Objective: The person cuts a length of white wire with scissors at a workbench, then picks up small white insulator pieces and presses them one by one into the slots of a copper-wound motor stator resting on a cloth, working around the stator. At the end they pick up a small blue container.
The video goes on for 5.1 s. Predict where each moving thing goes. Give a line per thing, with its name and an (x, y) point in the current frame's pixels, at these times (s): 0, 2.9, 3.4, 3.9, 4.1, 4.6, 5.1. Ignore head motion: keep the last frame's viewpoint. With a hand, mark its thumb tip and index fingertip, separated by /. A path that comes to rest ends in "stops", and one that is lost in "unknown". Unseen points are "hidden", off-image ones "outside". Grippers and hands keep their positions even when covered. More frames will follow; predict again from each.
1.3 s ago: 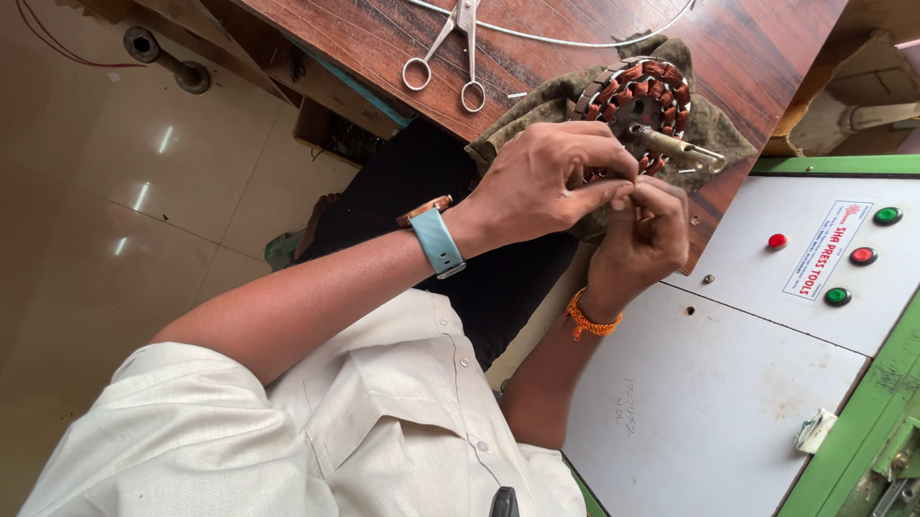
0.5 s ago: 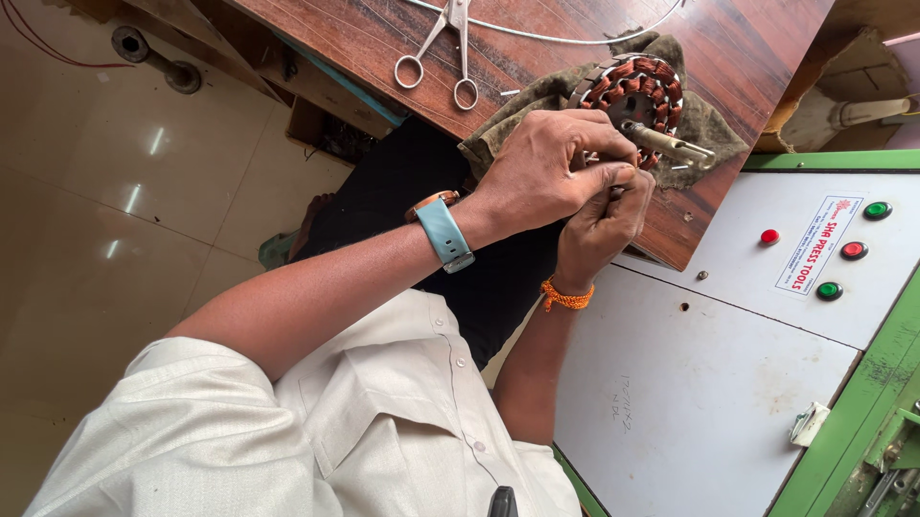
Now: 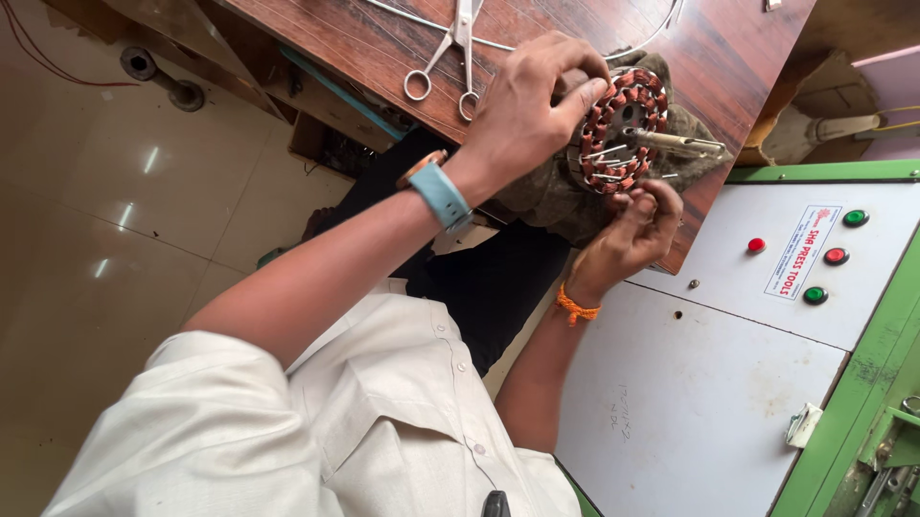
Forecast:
copper-wound motor stator: (621, 128) (610, 129) (610, 129) (610, 129) (610, 129) (610, 129) (596, 128)

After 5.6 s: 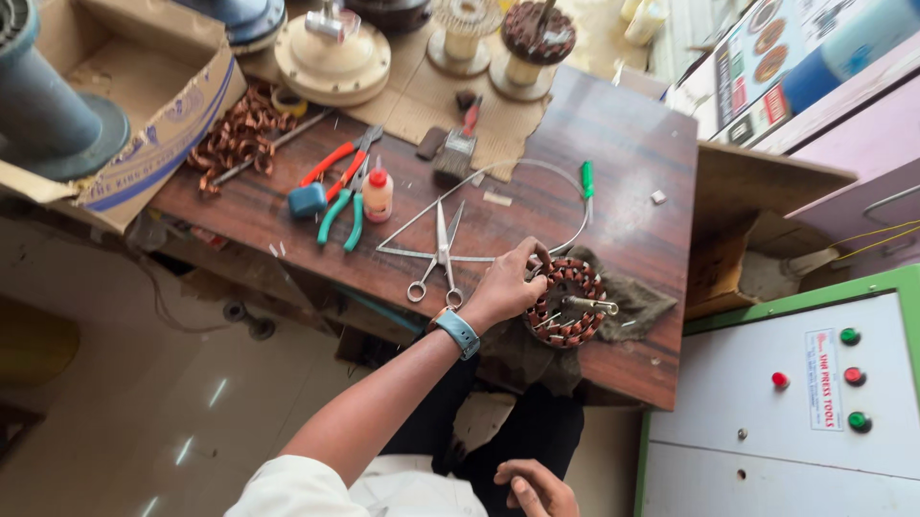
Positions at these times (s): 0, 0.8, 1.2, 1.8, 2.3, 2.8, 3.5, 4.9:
left hand: (545, 279)/(543, 257) (525, 340)/(531, 307) (541, 358)/(551, 285) (559, 368)/(573, 353) (572, 363)/(596, 343) (594, 356)/(594, 350) (597, 348)/(605, 344) (602, 349)/(605, 346)
right hand: (511, 463)/(497, 459) (580, 440)/(575, 427) (571, 348)/(594, 329) (606, 349)/(607, 347) (609, 361)/(597, 374) (621, 366)/(608, 372) (640, 356)/(629, 365) (621, 355)/(627, 346)

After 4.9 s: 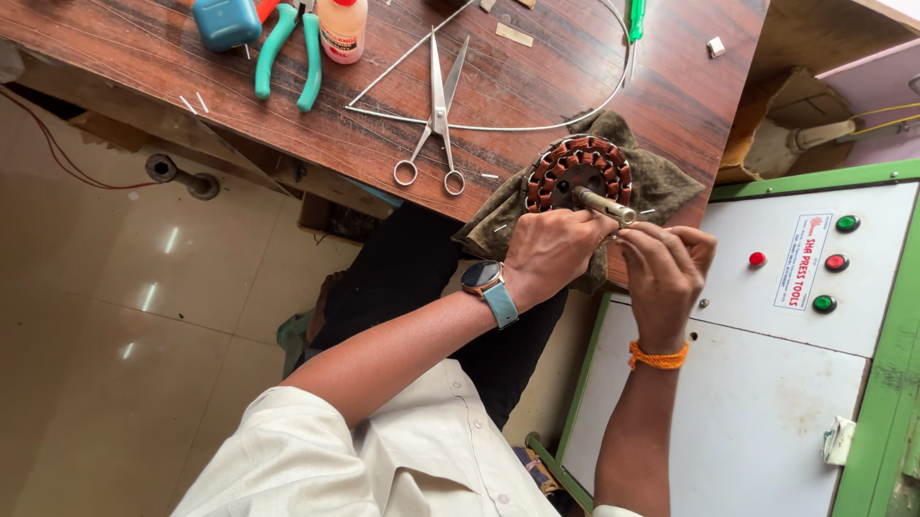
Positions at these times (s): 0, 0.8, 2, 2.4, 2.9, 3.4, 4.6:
right hand: (620, 238)/(630, 230) (634, 248)/(650, 226) (625, 241)/(615, 247) (640, 251)/(645, 237) (651, 242)/(634, 245) (617, 246)/(624, 243) (637, 238)/(640, 233)

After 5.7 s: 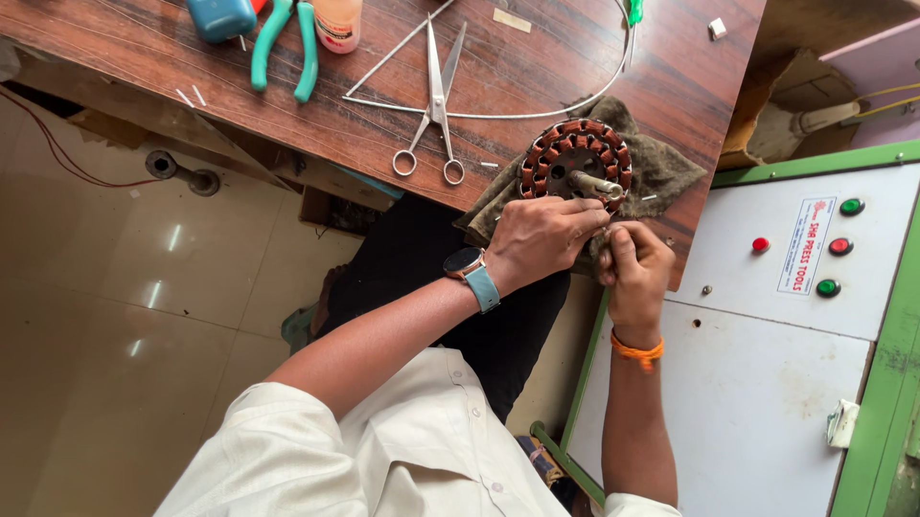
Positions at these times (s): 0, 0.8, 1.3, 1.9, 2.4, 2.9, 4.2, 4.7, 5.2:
right hand: (618, 228)/(606, 237) (624, 231)/(607, 242) (618, 227)/(627, 222) (644, 228)/(634, 221) (611, 231)/(613, 232) (624, 228)/(644, 215) (608, 220)/(600, 224) (615, 221)/(631, 210) (615, 224)/(600, 234)

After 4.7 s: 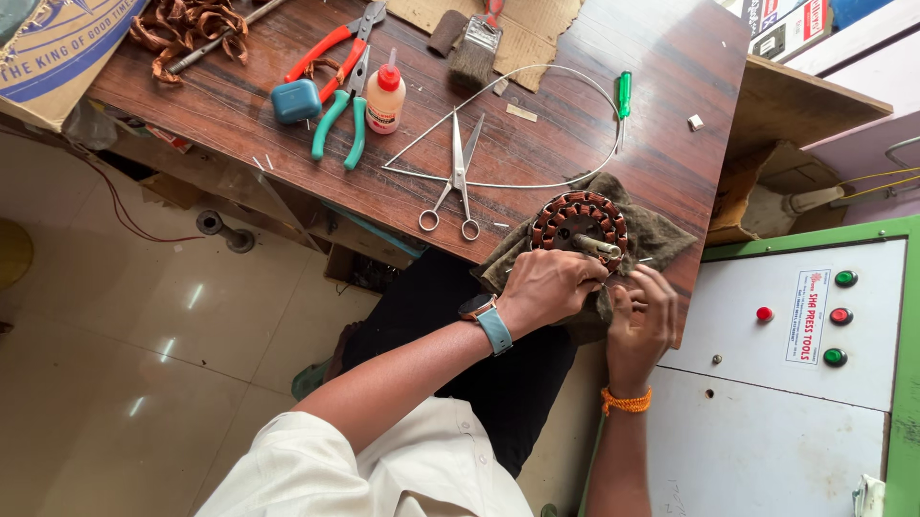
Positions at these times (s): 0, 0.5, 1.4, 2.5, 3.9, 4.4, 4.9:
left hand: (596, 283)/(605, 276) (598, 285)/(607, 280) (601, 282)/(606, 276) (598, 281)/(602, 275) (521, 319)/(530, 321) (510, 331)/(518, 337) (325, 226)/(330, 223)
right hand: (618, 284)/(632, 274) (619, 288)/(605, 297) (617, 286)/(619, 284) (609, 277)/(615, 273) (682, 301)/(661, 295) outside outside

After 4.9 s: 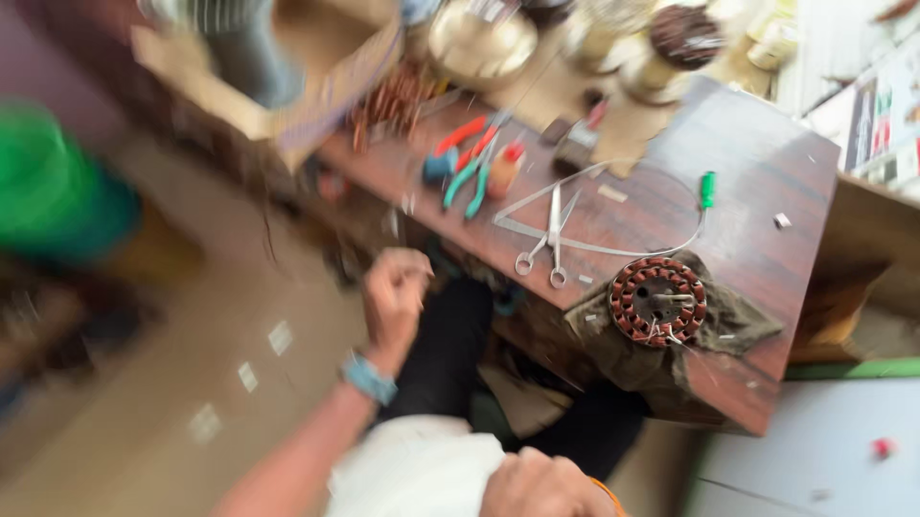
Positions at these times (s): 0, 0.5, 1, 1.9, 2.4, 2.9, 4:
small blue earbud case: (438, 165) (446, 167) (526, 284) (566, 301) (564, 302) (577, 308) (594, 334)
blue earbud: hidden hidden hidden (588, 318) (592, 320) (615, 323) hidden
left hand: (431, 267)/(435, 266) (473, 177)/(457, 133) (536, 304)/(551, 260) (577, 335)/(582, 280) (574, 335)/(580, 282) (582, 338)/(591, 286) (594, 357)/(601, 309)
right hand: outside (583, 357)/(549, 380) (557, 303)/(567, 282) (623, 320)/(612, 314) (589, 328)/(591, 308) (614, 328)/(613, 309) (635, 326)/(648, 310)

